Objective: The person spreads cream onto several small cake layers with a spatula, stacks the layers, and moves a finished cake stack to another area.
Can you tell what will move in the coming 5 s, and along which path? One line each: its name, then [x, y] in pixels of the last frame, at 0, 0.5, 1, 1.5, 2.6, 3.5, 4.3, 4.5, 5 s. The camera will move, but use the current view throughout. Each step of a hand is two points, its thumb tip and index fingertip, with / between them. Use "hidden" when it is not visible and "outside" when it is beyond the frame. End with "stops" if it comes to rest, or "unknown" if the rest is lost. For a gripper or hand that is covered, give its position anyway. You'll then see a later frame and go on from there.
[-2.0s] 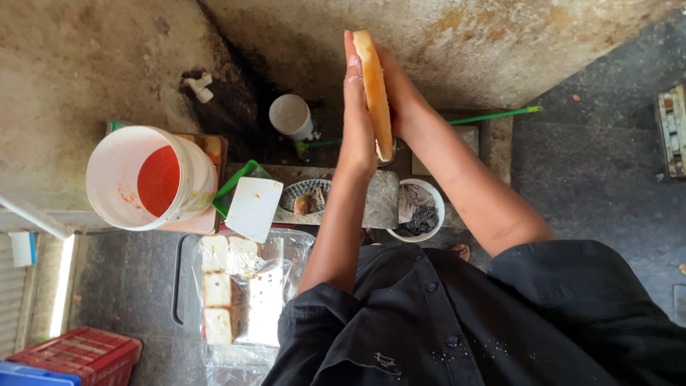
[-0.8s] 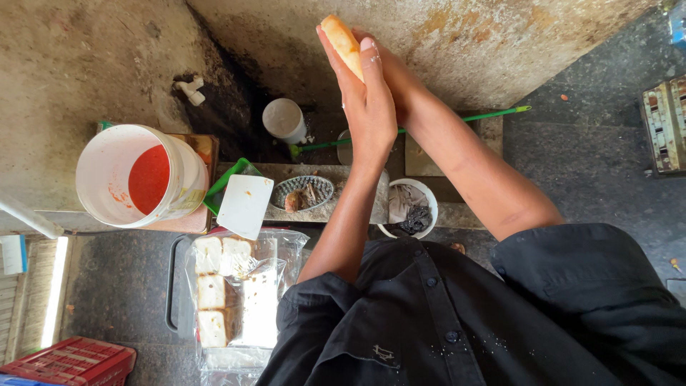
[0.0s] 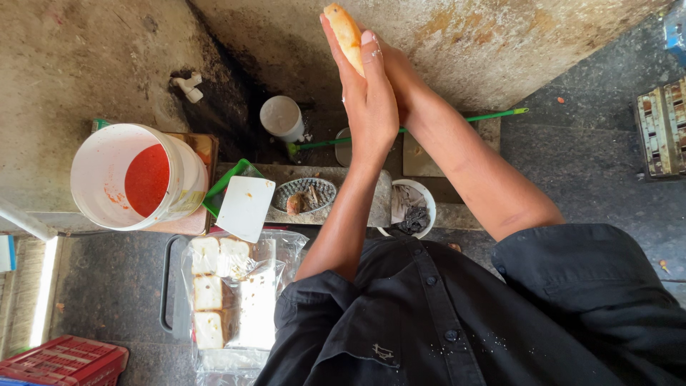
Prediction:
large round golden sponge layer: [346, 41] [346, 51] [402, 72] [383, 63] [367, 52] [370, 44] [354, 43] [347, 45] [365, 41]
left hand: [366, 44]/[321, 17] [332, 52]/[343, 23] [419, 80]/[366, 16] [384, 47]/[352, 15] [344, 28]/[357, 1] [365, 57]/[354, 17] [346, 56]/[350, 23] [336, 63]/[344, 30] [349, 57]/[347, 14]
right hand: [359, 35]/[338, 35] outside [411, 19]/[380, 27] [383, 23]/[363, 29] outside/[356, 16] outside/[348, 11] outside/[338, 24] outside/[332, 18] [379, 1]/[351, 7]

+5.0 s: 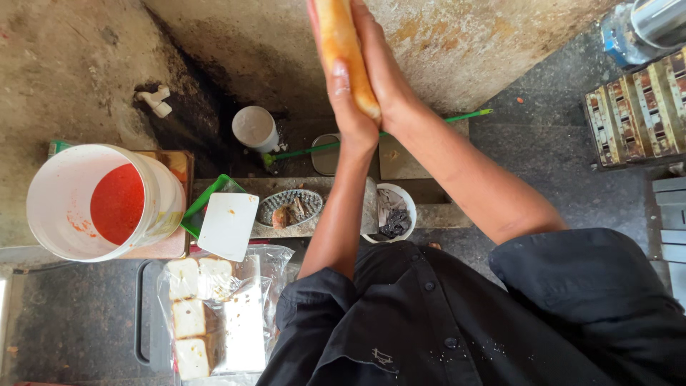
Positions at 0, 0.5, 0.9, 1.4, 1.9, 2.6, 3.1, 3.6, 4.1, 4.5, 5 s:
large round golden sponge layer: [347, 51] [354, 48] [337, 55] [460, 133] [620, 288] outside outside outside outside outside outside
left hand: [333, 68]/[327, 25] [349, 60]/[337, 21] [292, 66]/[319, 33] [405, 104]/[456, 100] [611, 229]/[631, 257] outside outside outside outside outside outside
right hand: [359, 12]/[329, 18] [367, 18]/[343, 12] [381, 12]/[348, 24] [537, 112]/[471, 107] [676, 315]/[648, 285] outside outside outside outside outside outside

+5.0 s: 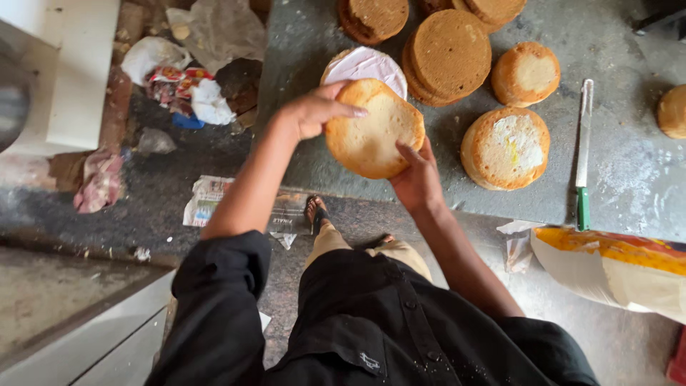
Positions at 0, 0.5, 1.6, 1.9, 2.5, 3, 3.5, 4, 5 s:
large round golden sponge layer: [374, 129] [367, 87] stops
small golden cake stack: [525, 74] [525, 74] [525, 74] [525, 74] [525, 74] [525, 74] [525, 74] [525, 74] [530, 60]
left hand: [364, 113]/[369, 88] [370, 72]/[382, 52] [344, 69]/[331, 49] [365, 81]/[348, 48] [401, 111]/[392, 72] [415, 127]/[392, 88] [491, 159]/[463, 134] [470, 146]/[450, 123] [453, 137]/[440, 124]
right hand: [398, 144]/[402, 122] [388, 120]/[405, 105] [391, 91]/[410, 73] [408, 110]/[433, 90] [514, 184]/[548, 166] [601, 173]/[650, 160] [592, 172]/[619, 155] [578, 122]/[570, 116] [533, 54]/[532, 59]

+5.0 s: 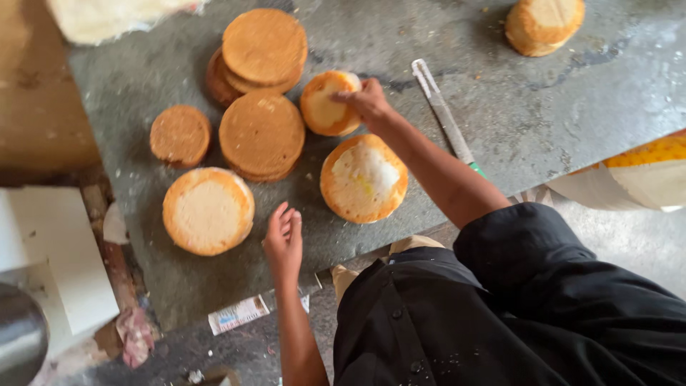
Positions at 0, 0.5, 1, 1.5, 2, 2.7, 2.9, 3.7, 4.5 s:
small golden cake stack: [330, 103] [431, 34] [449, 28] stops
long green-handled knife: [448, 123] [448, 123] [448, 123] [447, 128] [458, 137] [461, 98] [494, 43] [449, 189] [447, 209]
left hand: [296, 215]/[285, 204] [306, 207]/[294, 198] [343, 193]/[318, 186] [343, 192]/[313, 187] [338, 198]/[323, 186] [329, 210]/[314, 194] [323, 207]/[311, 192] [349, 192]/[319, 185] [343, 200]/[326, 186]
right hand: [334, 92]/[344, 91] [448, 25]/[435, 25] unknown

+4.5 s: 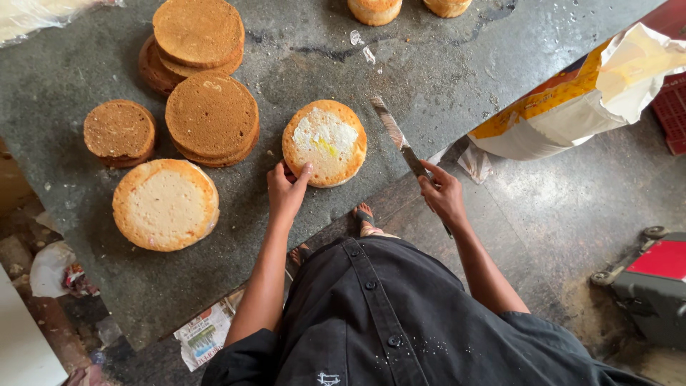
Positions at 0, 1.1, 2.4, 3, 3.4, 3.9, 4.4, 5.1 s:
large round golden sponge layer: [165, 205] [165, 205] [165, 205] [165, 205] [165, 205] [163, 200] [164, 198] [199, 225]
large cake stack with white and yellow smear: [324, 143] [324, 141] [324, 78] [295, 1] [298, 7] stops
long green-handled knife: [408, 155] [402, 157] [390, 122] [373, 106] [399, 121] [300, 191] [233, 217] [269, 228]
left hand: [310, 165]/[290, 158] [310, 163]/[287, 156] [310, 90]/[296, 93] outside/[271, 2] [171, 69]/[149, 71] [152, 211]/[115, 227] [165, 212]/[130, 237] [186, 244]/[184, 245]
right hand: [422, 179]/[424, 160] [416, 187]/[421, 166] [381, 119]/[377, 104] [395, 112]/[384, 102] [414, 136]/[406, 120] [325, 198]/[312, 182] [237, 226]/[230, 206] [278, 235]/[270, 220]

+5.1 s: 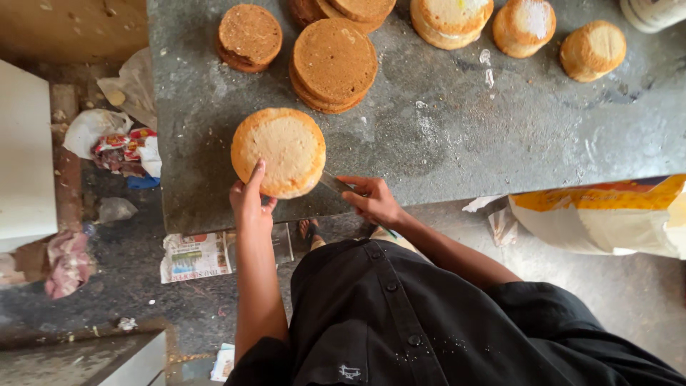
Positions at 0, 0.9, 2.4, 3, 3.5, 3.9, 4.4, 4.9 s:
large round golden sponge layer: [279, 152] [486, 92] [507, 71] [511, 75] [503, 72] [501, 76] [518, 66] [527, 71]
long green-handled knife: [337, 186] [520, 138] [624, 118] [621, 124] [643, 104] [640, 92] [639, 83] [644, 89]
left hand: [262, 163]/[254, 164] [466, 98]/[451, 92] [497, 119]/[502, 68] [503, 120]/[476, 77] [501, 125]/[454, 100] [494, 120]/[459, 102] [519, 111]/[483, 96] [526, 103]/[497, 86]
right hand: [344, 196]/[339, 179] [528, 152]/[523, 136] [624, 140]/[625, 129] [616, 143]/[617, 137] [636, 122]/[636, 118] [640, 104]/[638, 103] [641, 101]/[638, 100] [645, 99]/[640, 99]

